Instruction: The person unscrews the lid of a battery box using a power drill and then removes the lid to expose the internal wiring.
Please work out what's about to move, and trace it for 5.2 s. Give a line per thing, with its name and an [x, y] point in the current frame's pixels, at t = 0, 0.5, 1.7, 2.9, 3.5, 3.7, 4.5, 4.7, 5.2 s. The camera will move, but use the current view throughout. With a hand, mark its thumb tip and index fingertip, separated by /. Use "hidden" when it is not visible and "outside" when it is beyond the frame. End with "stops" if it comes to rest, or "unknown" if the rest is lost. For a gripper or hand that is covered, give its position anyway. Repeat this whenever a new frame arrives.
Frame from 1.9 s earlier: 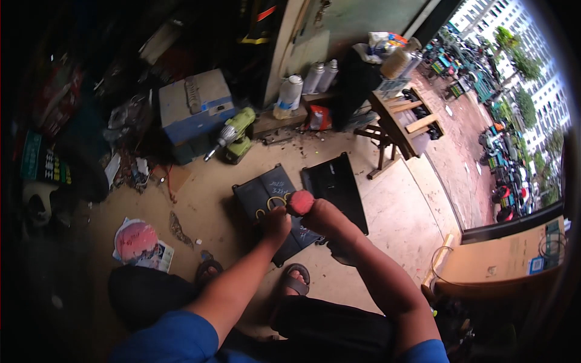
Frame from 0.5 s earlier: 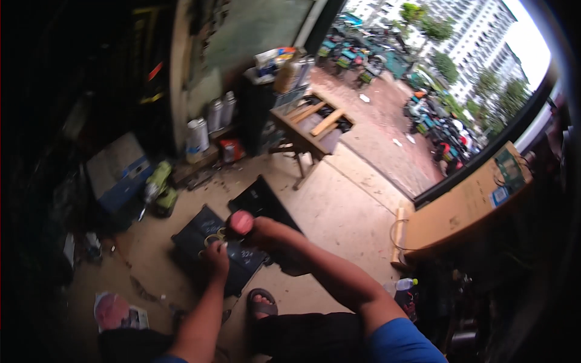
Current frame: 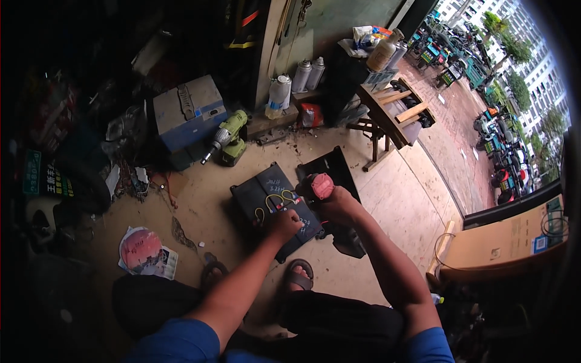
red and black cordless drill: [327, 200] [328, 199] [356, 182] [319, 207] [315, 208] [316, 205] [313, 204] [320, 202] [311, 207]
left hand: [302, 223]/[296, 221] [301, 236]/[294, 235] [296, 229]/[291, 223] [305, 239]/[299, 235] [309, 235]/[301, 235] [309, 236]/[301, 234] stops
right hand: [314, 207]/[320, 204] [315, 205]/[321, 201] [344, 186]/[345, 179] [309, 218]/[310, 208] [305, 218]/[306, 207] [305, 214]/[306, 205] [303, 212]/[300, 201] [306, 210]/[308, 203] [301, 210]/[303, 203]

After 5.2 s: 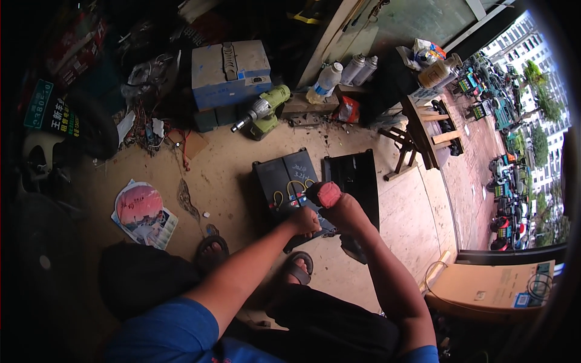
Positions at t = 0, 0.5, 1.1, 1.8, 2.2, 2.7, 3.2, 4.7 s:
red and black cordless drill: [333, 205] [332, 196] [330, 195] [339, 203] [351, 202] [350, 202] [351, 202] [352, 197]
left hand: [321, 228]/[316, 230] [317, 229]/[315, 231] [320, 225]/[314, 228] [305, 198]/[301, 191] [303, 193]/[300, 192] [304, 194]/[302, 194] [309, 198]/[312, 196] [319, 191]/[317, 188]
right hand: [323, 206]/[326, 198] [325, 206]/[324, 199] [323, 205]/[327, 199] [328, 209]/[331, 204] [338, 208]/[339, 204] [338, 206]/[339, 200] [339, 206]/[341, 201] [340, 203]/[341, 192]

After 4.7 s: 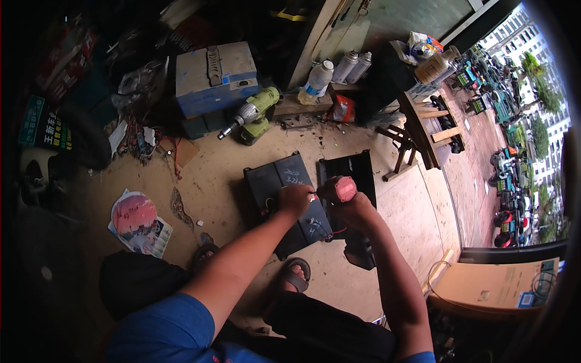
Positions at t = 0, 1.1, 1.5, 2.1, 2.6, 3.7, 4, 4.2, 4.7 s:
red and black cordless drill: [346, 201] [316, 215] [314, 212] [307, 208] [318, 209] [304, 223] [299, 221] [294, 214] [291, 213]
left hand: [312, 195]/[311, 191] [284, 206]/[284, 199] [284, 205]/[283, 201] [281, 205]/[279, 202] [285, 206]/[285, 201] [270, 215]/[269, 209] [267, 215]/[266, 209] stops
right hand: [333, 208]/[334, 197] [305, 221]/[311, 217] [303, 219]/[308, 212] [304, 215]/[303, 213] [307, 222]/[311, 209] [291, 234]/[294, 219] [290, 230]/[290, 216] [289, 222]/[287, 214] [287, 222]/[290, 216]

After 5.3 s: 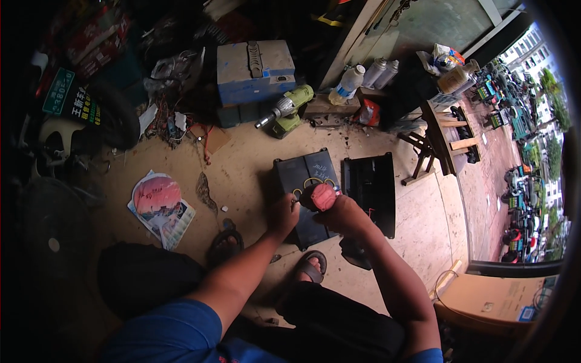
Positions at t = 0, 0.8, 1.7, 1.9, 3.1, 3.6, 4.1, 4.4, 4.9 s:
red and black cordless drill: [329, 208] [334, 218] [330, 220] [320, 218] [341, 216] [404, 271] [390, 284] [389, 282] [403, 280]
left hand: [297, 203]/[293, 200] [283, 193]/[283, 192] [297, 210]/[295, 205] [294, 210]/[293, 204] [298, 208]/[295, 204] [295, 192]/[295, 192] [299, 196]/[301, 190] [297, 197]/[293, 191] [313, 191]/[308, 189]
right hand: [318, 218]/[324, 209] [320, 227]/[325, 218] [319, 228]/[324, 221] [318, 223]/[320, 218] [328, 228]/[336, 223] [400, 265]/[403, 264] [386, 275]/[390, 275] [376, 281]/[383, 284] [333, 199]/[339, 186]

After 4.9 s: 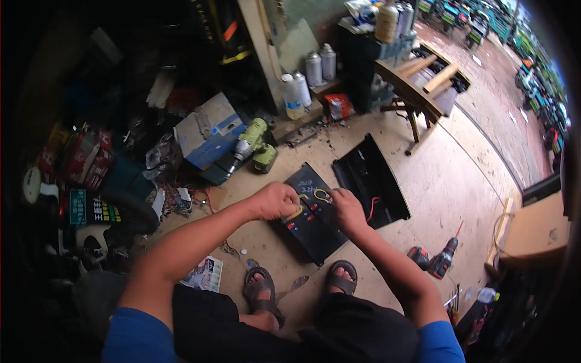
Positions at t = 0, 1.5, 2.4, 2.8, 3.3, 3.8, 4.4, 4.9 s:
yellow jumper wires: [304, 202] [288, 182] hidden hidden hidden hidden hidden hidden
left hand: [297, 209]/[295, 209] [266, 209]/[263, 205] [170, 142]/[174, 147] [206, 175]/[214, 167] [204, 225]/[210, 224] [209, 218]/[217, 221] [193, 209]/[199, 201] [283, 247]/[289, 229]
right hand: [331, 207]/[331, 193] [270, 214]/[266, 186] [284, 189]/[285, 172] [276, 200]/[277, 187] [323, 193]/[318, 189] [326, 193]/[324, 192] [368, 179]/[367, 173] [359, 233]/[361, 226]

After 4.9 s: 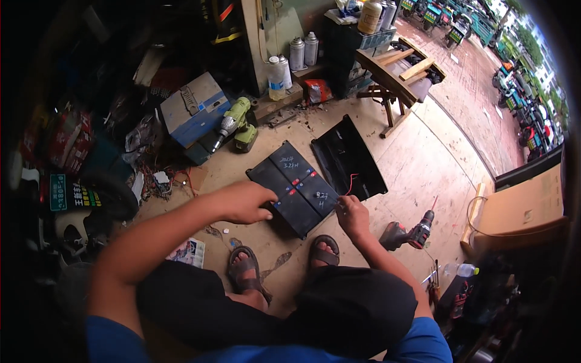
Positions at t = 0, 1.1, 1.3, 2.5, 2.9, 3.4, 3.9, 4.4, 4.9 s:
black battery box lid: [349, 161] [349, 161] [349, 161] [349, 161] [349, 161] [348, 163] [340, 153] [295, 206] [303, 208]
left hand: [266, 216]/[270, 200] [324, 211]/[316, 210] [326, 214]/[319, 212] [197, 187]/[195, 185] [202, 212]/[198, 210] [226, 215]/[225, 206] [302, 189]/[305, 167] [267, 216]/[273, 199] [270, 216]/[275, 203]
right hand: [335, 205]/[337, 199] [326, 217]/[328, 212] [327, 218]/[331, 211] [349, 213]/[351, 210] [372, 199]/[378, 185] [381, 183]/[380, 182] [395, 192]/[396, 183] [345, 208]/[339, 197] [384, 240]/[390, 241]

